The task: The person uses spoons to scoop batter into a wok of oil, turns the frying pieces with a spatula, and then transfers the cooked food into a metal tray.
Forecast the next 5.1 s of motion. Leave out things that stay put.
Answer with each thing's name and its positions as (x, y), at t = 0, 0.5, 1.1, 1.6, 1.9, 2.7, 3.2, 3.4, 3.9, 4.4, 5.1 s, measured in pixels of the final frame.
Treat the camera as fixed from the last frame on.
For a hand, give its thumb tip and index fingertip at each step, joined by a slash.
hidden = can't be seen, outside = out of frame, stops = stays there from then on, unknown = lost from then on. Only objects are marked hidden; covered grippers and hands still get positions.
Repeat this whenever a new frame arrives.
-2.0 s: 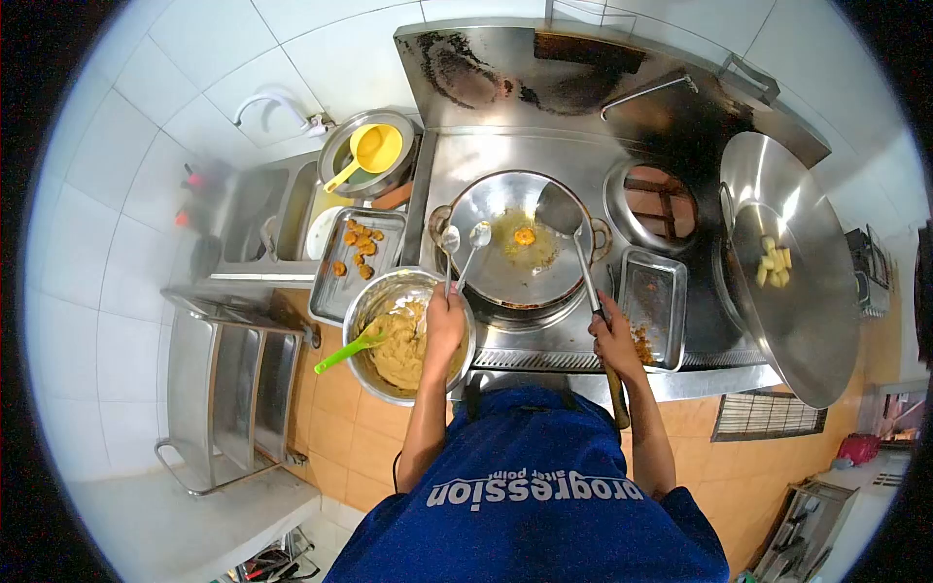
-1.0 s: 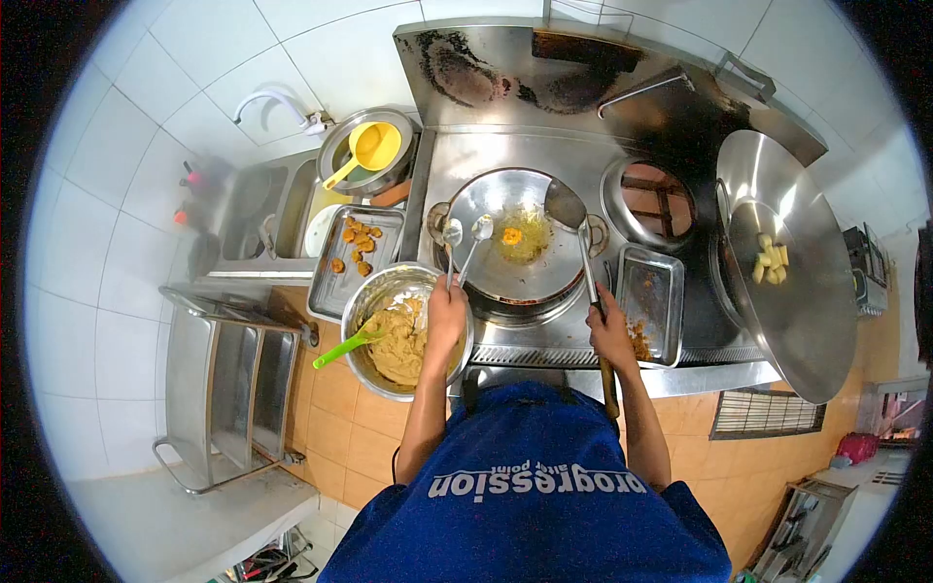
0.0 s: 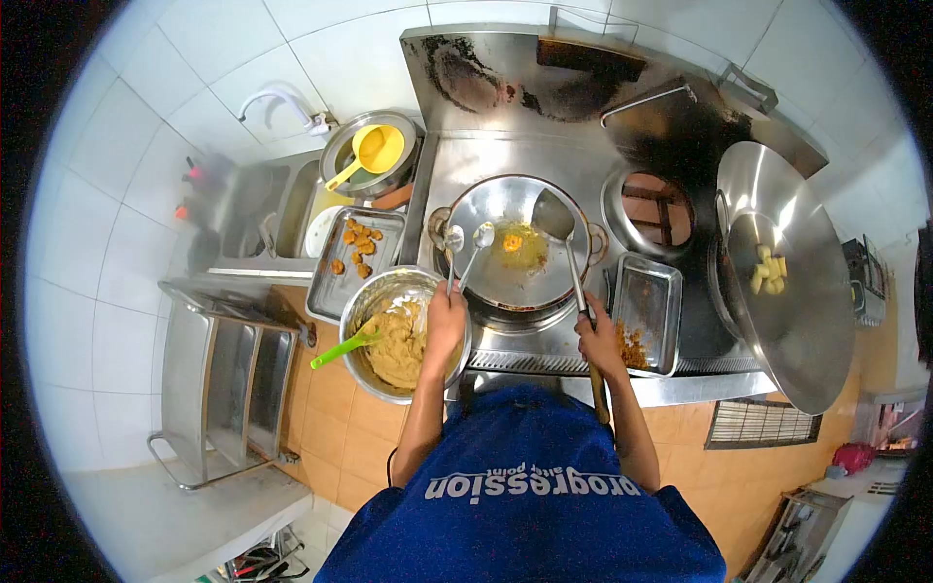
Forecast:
metal wok spatula with wooden handle: (577, 284) (584, 286) (583, 306) (582, 268) (574, 268) (575, 270) (574, 266) (559, 270) (559, 277) (574, 263) (576, 265)
right hand: (581, 316)/(587, 292) (588, 328)/(594, 301) (593, 353)/(600, 326) (586, 305)/(593, 275) (579, 301)/(584, 273) (580, 301)/(585, 274) (582, 306)/(584, 275) (571, 309)/(569, 278) (574, 319)/(567, 290) (596, 304)/(587, 280) (599, 303)/(589, 278)

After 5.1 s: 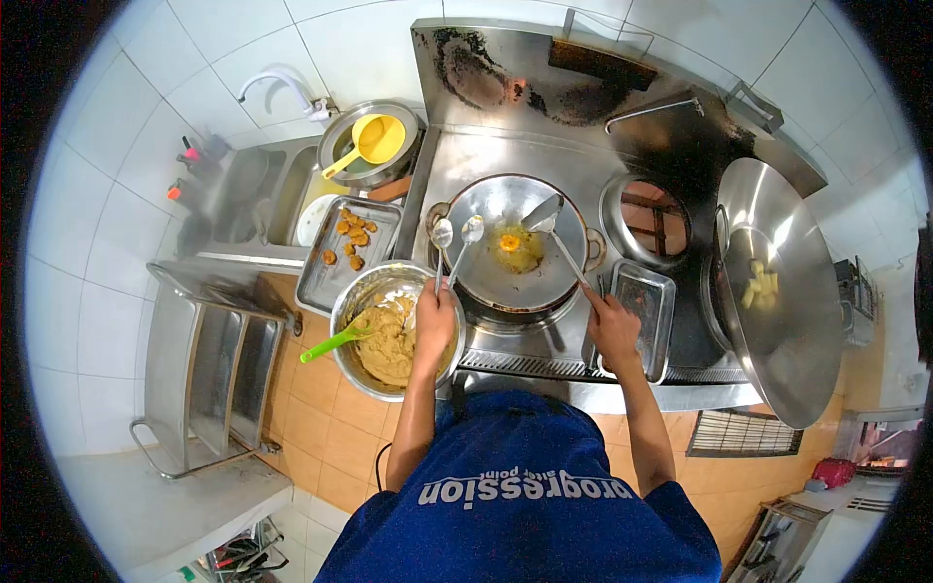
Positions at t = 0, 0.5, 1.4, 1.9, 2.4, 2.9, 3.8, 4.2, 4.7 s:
metal wok spatula with wooden handle: (574, 270) (590, 288) (594, 320) (608, 320) (585, 309) (593, 306) (594, 335) stops
right hand: (595, 310)/(586, 283) (602, 339)/(603, 314) (621, 358)/(625, 336) (642, 359)/(642, 337) (607, 340)/(608, 320) (613, 345)/(616, 322) (611, 377)/(619, 364) (608, 379)/(616, 368) (613, 369)/(620, 358)

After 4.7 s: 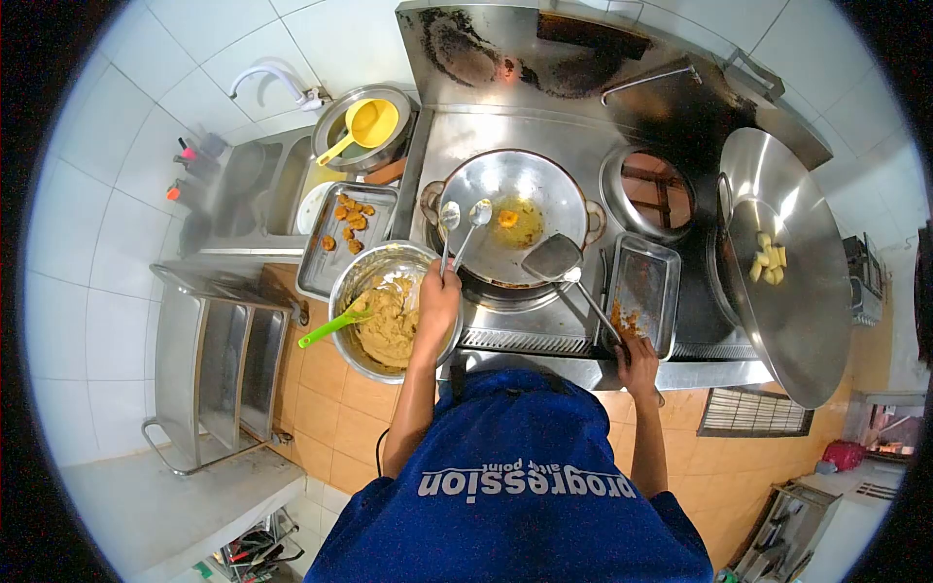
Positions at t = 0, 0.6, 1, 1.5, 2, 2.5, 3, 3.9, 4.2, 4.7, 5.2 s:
pair of metal spoons: (455, 242) (457, 242) (458, 242) (460, 240) (441, 241) (433, 254) (444, 245) (468, 250) (454, 256) (442, 259) (460, 250)
left hand: (450, 262)/(450, 260) (451, 263)/(455, 263) (453, 263)/(456, 263) (450, 260)/(455, 259) (425, 264)/(432, 265) (419, 276)/(426, 279) (432, 267)/(437, 267) (460, 272)/(467, 274) (445, 280)/(452, 283) (432, 285)/(439, 285) (444, 273)/(449, 278)
right hand: (618, 345)/(624, 334) (619, 336)/(624, 324) (603, 327)/(608, 319) (575, 337)/(580, 336) (466, 401)/(471, 395) (457, 391)/(462, 385) (518, 345)/(517, 330) (551, 333)/(555, 315) (568, 536)/(512, 523) (504, 580)/(505, 551) (510, 580)/(501, 550)

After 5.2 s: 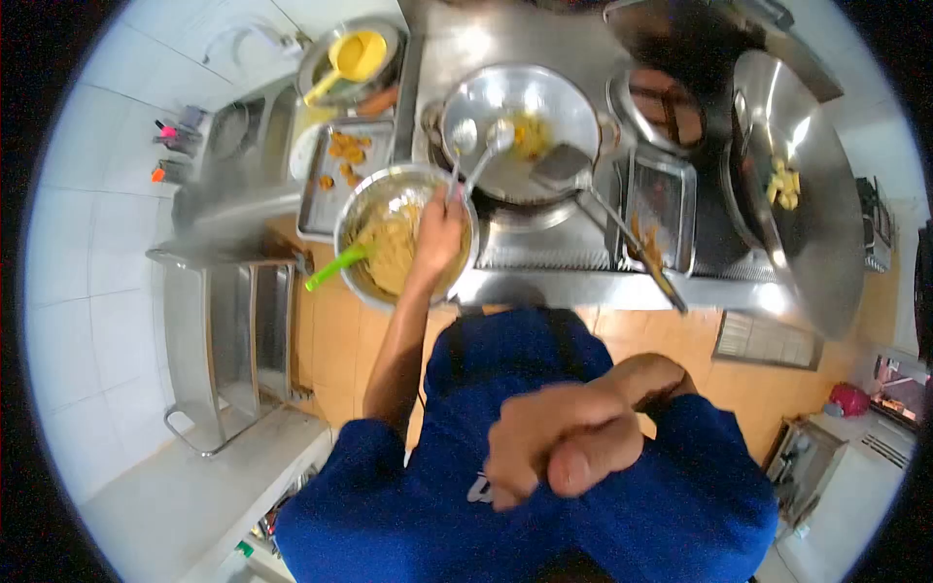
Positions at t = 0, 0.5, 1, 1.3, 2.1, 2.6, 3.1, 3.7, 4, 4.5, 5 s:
metal wok spatula with wooden handle: (615, 220) (615, 220) (615, 220) (615, 220) (615, 220) (615, 220) (607, 212) (586, 177) (581, 172) (575, 181) (576, 183)
pair of metal spoons: (471, 163) (465, 170) (468, 172) (471, 178) (478, 181) (479, 160) (474, 156) (463, 151) (462, 145) (464, 136) (452, 134)
left hand: (456, 188)/(462, 194) (454, 200)/(463, 209) (458, 202)/(461, 196) (464, 204)/(473, 215) (470, 208)/(475, 212) (468, 177)/(474, 182) (465, 174)/(470, 183) (449, 165)/(449, 170) (450, 160)/(445, 162) (454, 156)/(449, 156) (441, 151)/(436, 151)
right hand: (601, 528)/(571, 490) (625, 545)/(373, 546) (568, 554)/(437, 555) (554, 579)/outside (570, 555)/(517, 516) (631, 248)/(645, 226) (633, 251)/(642, 241) (591, 222)/(595, 217) (592, 211)/(598, 200) (584, 220)/(595, 207) (586, 221)/(596, 202)

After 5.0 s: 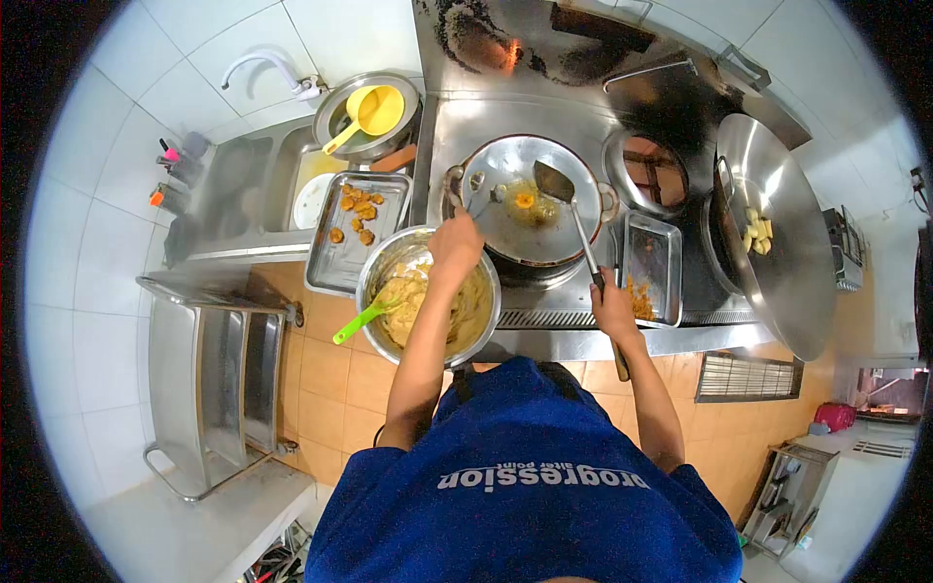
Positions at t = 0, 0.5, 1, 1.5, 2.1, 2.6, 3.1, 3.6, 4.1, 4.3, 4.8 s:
metal wok spatula with wooden handle: (586, 249) (565, 266) (575, 274) (588, 263) (605, 237) (608, 257) (607, 261) (593, 274) (595, 264) (591, 265) (606, 240)
pair of metal spoons: (480, 201) (464, 203) (462, 211) (470, 220) (488, 218) (482, 225) (457, 236) (439, 242) (437, 246) (442, 245) (456, 237)
small golden fritter: (525, 200) (499, 224) (509, 229) (521, 222) (532, 201) stops
left hand: (470, 217)/(463, 215) (456, 227)/(448, 227) (453, 232)/(448, 234) (465, 240)/(456, 242) (480, 233)/(472, 236) (474, 245)/(468, 245) (448, 258)/(445, 259) (431, 267)/(431, 268) (429, 272)/(429, 272) (434, 270)/(434, 270) (450, 262)/(449, 262)
right hand: (594, 283)/(602, 266) (581, 297)/(576, 293) (596, 324)/(592, 309) (607, 300)/(603, 290) (618, 282)/(620, 268) (622, 306)/(626, 286) (608, 318)/(616, 301) (599, 328)/(606, 312) (605, 319)/(611, 303) (602, 313)/(609, 297) (613, 289)/(618, 274)

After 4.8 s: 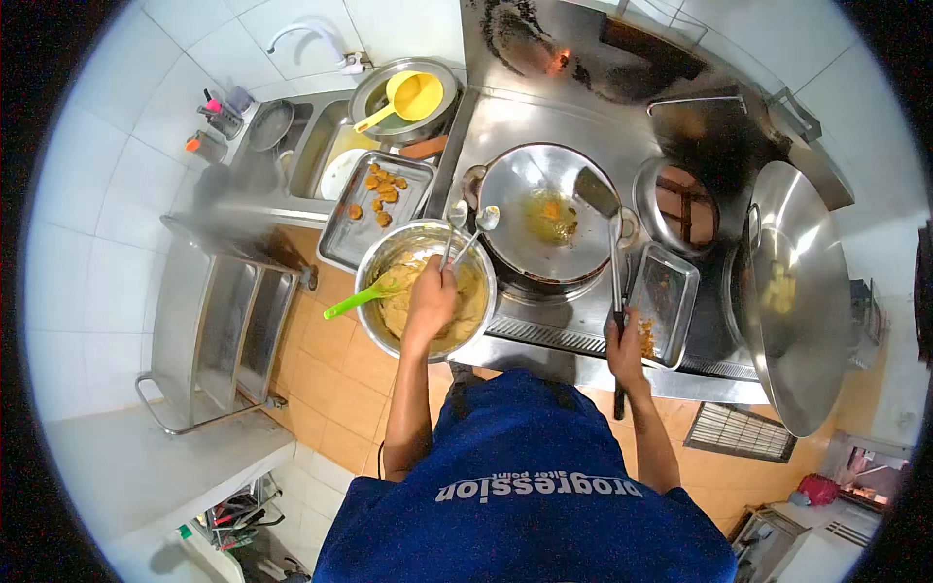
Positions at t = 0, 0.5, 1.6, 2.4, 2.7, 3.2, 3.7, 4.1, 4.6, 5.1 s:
metal wok spatula with wooden handle: (615, 268) (609, 255) (592, 266) (596, 261) (586, 266) (608, 255) (596, 269) (590, 269) (595, 262) (606, 264)
pair of metal spoons: (459, 238) (478, 246) (477, 223) (469, 222) (469, 226) stops
left hand: (448, 262)/(449, 261) (470, 269)/(470, 273) (465, 245)/(464, 246) (454, 242)/(454, 242) (453, 244)/(453, 241) (457, 243)/(456, 244) stops
right hand: (612, 319)/(622, 306) (618, 300)/(624, 284) (594, 310)/(602, 298) (593, 302)/(602, 291) (588, 308)/(596, 297) (602, 294)/(613, 285) (598, 306)/(607, 295) (593, 310)/(602, 298) (593, 306)/(602, 293) (602, 301)/(611, 290)

